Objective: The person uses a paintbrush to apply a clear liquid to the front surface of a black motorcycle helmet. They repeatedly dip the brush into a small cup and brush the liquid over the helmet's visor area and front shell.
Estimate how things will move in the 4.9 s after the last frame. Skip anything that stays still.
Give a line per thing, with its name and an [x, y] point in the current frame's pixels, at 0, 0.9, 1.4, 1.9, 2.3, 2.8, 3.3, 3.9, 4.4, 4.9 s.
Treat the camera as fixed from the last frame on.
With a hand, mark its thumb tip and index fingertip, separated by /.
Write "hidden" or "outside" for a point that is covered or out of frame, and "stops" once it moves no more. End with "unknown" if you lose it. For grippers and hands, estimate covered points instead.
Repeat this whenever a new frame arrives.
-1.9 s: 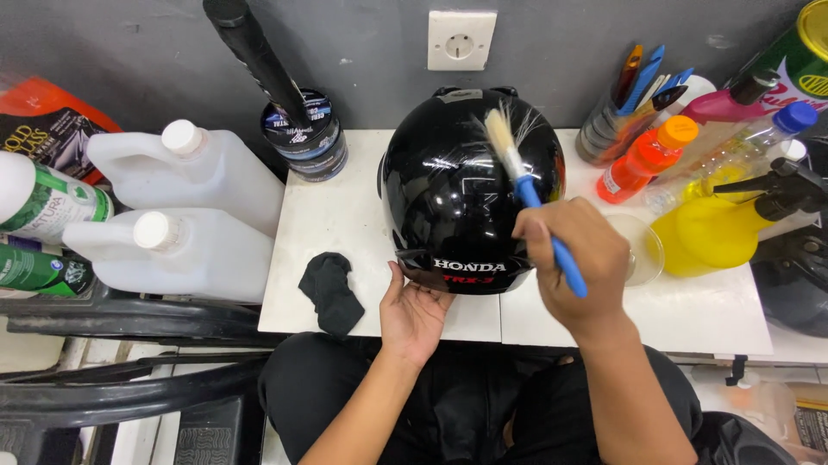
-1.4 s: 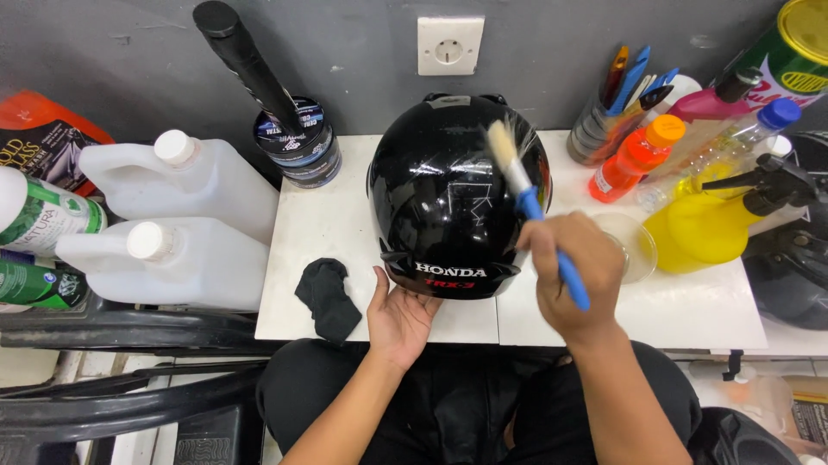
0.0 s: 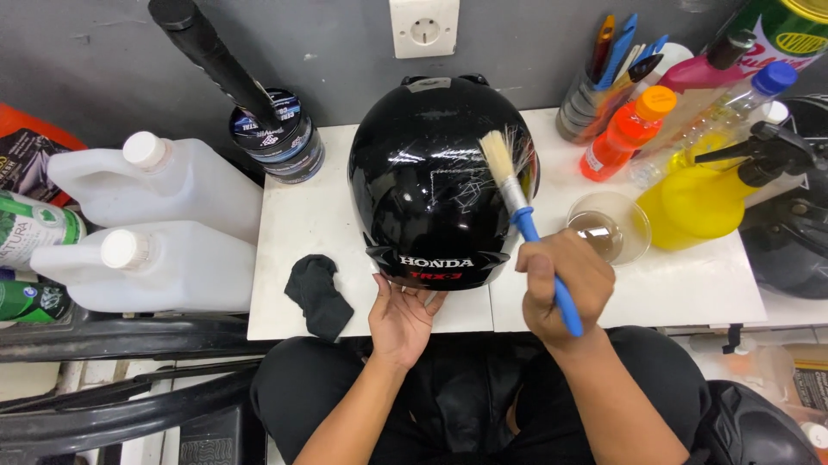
blue-handled paintbrush: [527, 226] [521, 243] [520, 239] [494, 245] [498, 226] [492, 217] [456, 245] [444, 256] [477, 244] [464, 249]
left hand: [371, 270]/[406, 261] [378, 267]/[410, 258] [376, 263]/[411, 254] [379, 266]/[420, 262] [385, 269]/[423, 264] [322, 279]/[349, 282] [287, 245]/[307, 255] [316, 251]/[326, 260] [386, 266]/[369, 270] [394, 259]/[378, 266]
right hand: [543, 254]/[516, 270] [537, 273]/[511, 280] [529, 264]/[509, 277] [477, 279]/[487, 288] [479, 245]/[493, 260] [469, 238]/[485, 252] [427, 269]/[443, 279] [439, 292]/[447, 291] [477, 278]/[476, 290] [460, 283]/[465, 288]

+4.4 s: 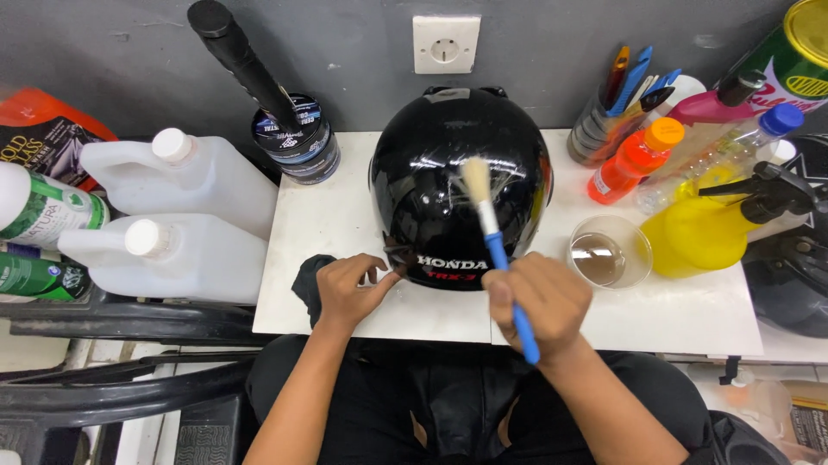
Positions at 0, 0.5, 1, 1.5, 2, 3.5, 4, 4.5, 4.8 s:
blue-handled paintbrush: [497, 251] [483, 255] [478, 280] [466, 285] [472, 238] [403, 242] [411, 256] [415, 265] [407, 282]
left hand: [401, 266]/[384, 269] [409, 260]/[392, 266] [409, 257]/[391, 267] [398, 255]/[390, 270] [375, 251]/[386, 269] [334, 255]/[374, 263] [329, 255]/[372, 262] stops
right hand: [495, 283]/[492, 295] [478, 287]/[480, 293] [470, 317]/[475, 312] [468, 322]/[467, 316] [465, 293]/[469, 276] [391, 264]/[405, 268] [399, 282]/[411, 284] [401, 287]/[418, 293] [396, 299]/[408, 307]

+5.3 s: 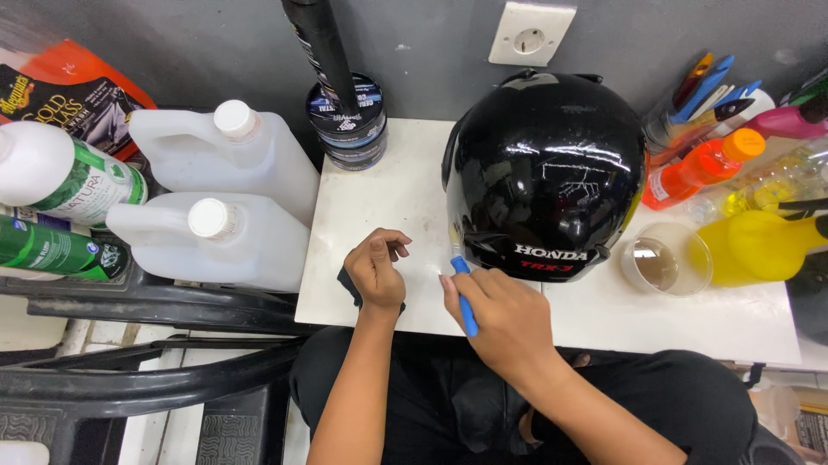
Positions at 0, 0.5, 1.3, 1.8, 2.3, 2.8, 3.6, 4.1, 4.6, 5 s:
blue-handled paintbrush: [461, 270] [485, 275] [550, 257] [540, 264] [527, 291] [549, 280] [572, 274] [607, 277] [596, 283] [594, 285]
right hand: [449, 285]/[458, 295] [483, 294]/[487, 309] [538, 287]/[538, 297] [531, 291]/[527, 301] [526, 311]/[523, 328] [542, 306]/[538, 320] [560, 297]/[556, 308] [597, 291]/[591, 312] [591, 300]/[578, 320] [584, 303]/[572, 318]

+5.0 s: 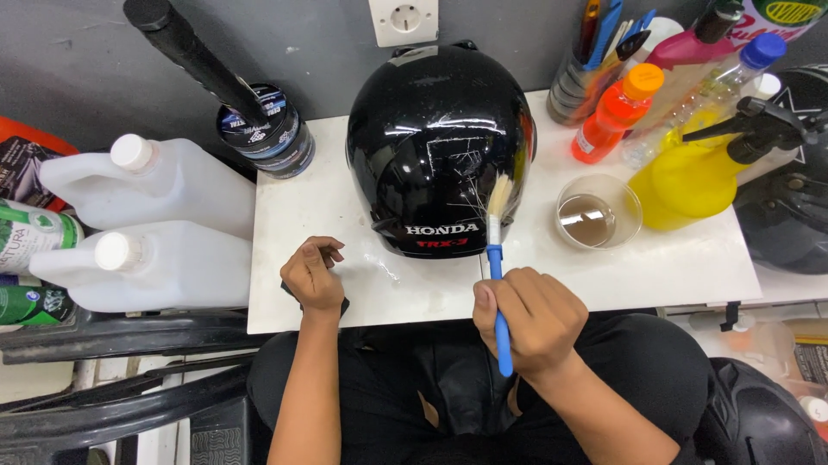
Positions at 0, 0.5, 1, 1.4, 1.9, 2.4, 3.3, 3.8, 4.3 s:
blue-handled paintbrush: [495, 264] [512, 240] [501, 251] [496, 260] [489, 258] [514, 236] [513, 247] [504, 258] [512, 255]
right hand: [481, 284]/[485, 299] [500, 262]/[504, 280] [488, 272]/[490, 286] [479, 284]/[484, 298] [468, 279]/[478, 291] [493, 242]/[501, 266] [509, 258]/[508, 290] [500, 275]/[499, 303] [509, 270]/[506, 301]

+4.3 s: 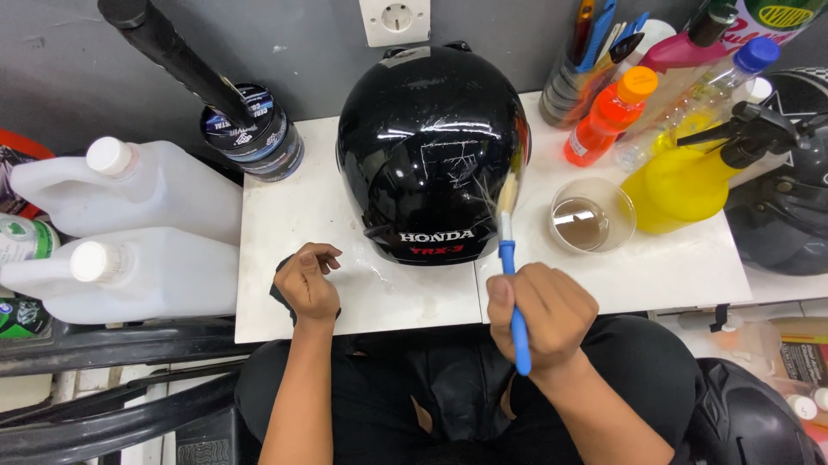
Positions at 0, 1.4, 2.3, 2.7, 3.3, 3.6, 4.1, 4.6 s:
blue-handled paintbrush: [507, 260] [496, 272] [519, 245] [527, 242] [524, 236] [518, 237] [502, 251] [522, 231]
left hand: [299, 250]/[341, 259] [305, 249]/[341, 254] [378, 275]/[356, 262] [364, 266]/[354, 263] [354, 263]/[353, 264] [354, 264]/[355, 263] [349, 261]/[353, 264] [342, 259]/[354, 263]
right hand: [504, 276]/[501, 306] [486, 293]/[485, 308] [505, 255]/[504, 277] [519, 247]/[513, 277] [516, 242]/[509, 270] [504, 245]/[502, 275] [482, 268]/[486, 285] [505, 238]/[507, 261]

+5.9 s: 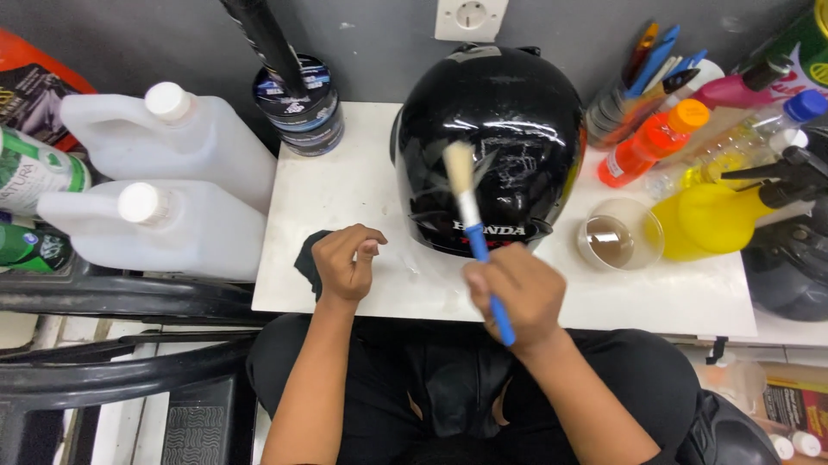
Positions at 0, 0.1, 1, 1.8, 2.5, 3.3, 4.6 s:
blue-handled paintbrush: [477, 240] [453, 262] [447, 244] [422, 250] [421, 247] [432, 243] [435, 251]
left hand: [373, 239]/[384, 245] [370, 236]/[381, 245] [367, 230]/[380, 246] [386, 225]/[388, 253] [390, 228]/[386, 264] [385, 229]/[382, 264] [378, 228]/[367, 266]
right hand: [468, 279]/[473, 280] [449, 289]/[454, 299] [447, 268]/[446, 282] [412, 271]/[422, 283] [410, 271]/[416, 277] [419, 272]/[427, 276] [426, 269]/[431, 285]

